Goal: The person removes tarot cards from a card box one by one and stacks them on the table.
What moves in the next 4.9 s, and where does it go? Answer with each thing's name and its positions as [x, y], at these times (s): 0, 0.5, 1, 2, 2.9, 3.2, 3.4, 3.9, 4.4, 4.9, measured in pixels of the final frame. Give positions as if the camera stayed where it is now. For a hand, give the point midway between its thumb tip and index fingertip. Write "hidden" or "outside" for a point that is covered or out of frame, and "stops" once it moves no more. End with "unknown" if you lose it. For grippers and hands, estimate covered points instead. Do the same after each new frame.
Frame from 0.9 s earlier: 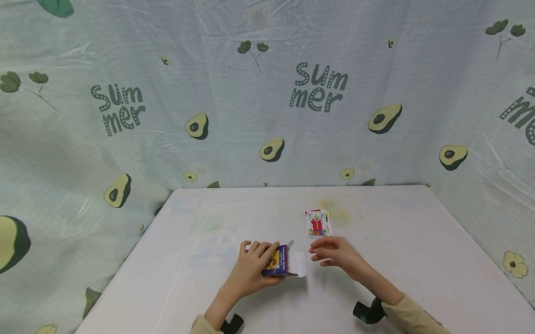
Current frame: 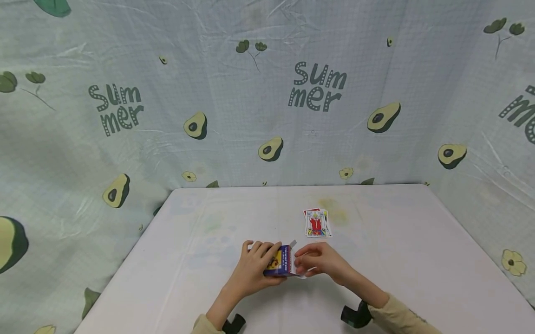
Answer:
right hand: [293, 258] [289, 259] [288, 261] [289, 261] [288, 259] [289, 259] [290, 258] [294, 255] [297, 251] [303, 249]

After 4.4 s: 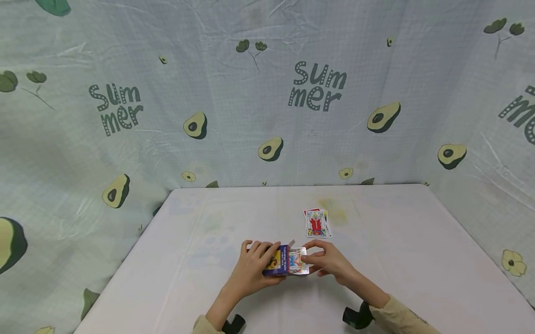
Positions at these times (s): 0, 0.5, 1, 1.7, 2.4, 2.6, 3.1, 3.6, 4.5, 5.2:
tarot card with yellow sun and purple angel: [293, 261] [292, 260] [295, 260] [301, 260] [308, 257] [311, 256] [315, 248] [318, 234] [317, 223] [317, 217]
right hand: [297, 252] [303, 249] [309, 247] [314, 247] [321, 244] [324, 242] [331, 238] [335, 234] [331, 230] [327, 228]

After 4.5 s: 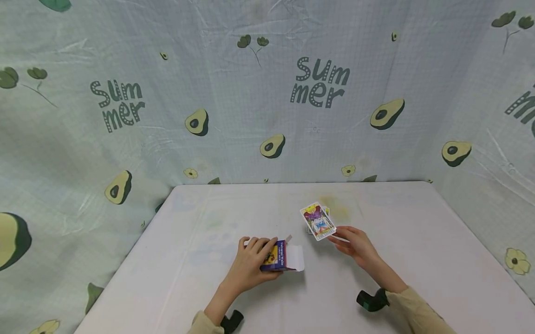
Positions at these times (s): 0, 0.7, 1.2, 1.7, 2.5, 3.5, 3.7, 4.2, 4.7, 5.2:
purple tarot card box: [267, 255] [267, 257] [268, 256] [268, 256] [269, 255] [268, 256] [268, 255] [266, 252] [266, 243] [272, 236]

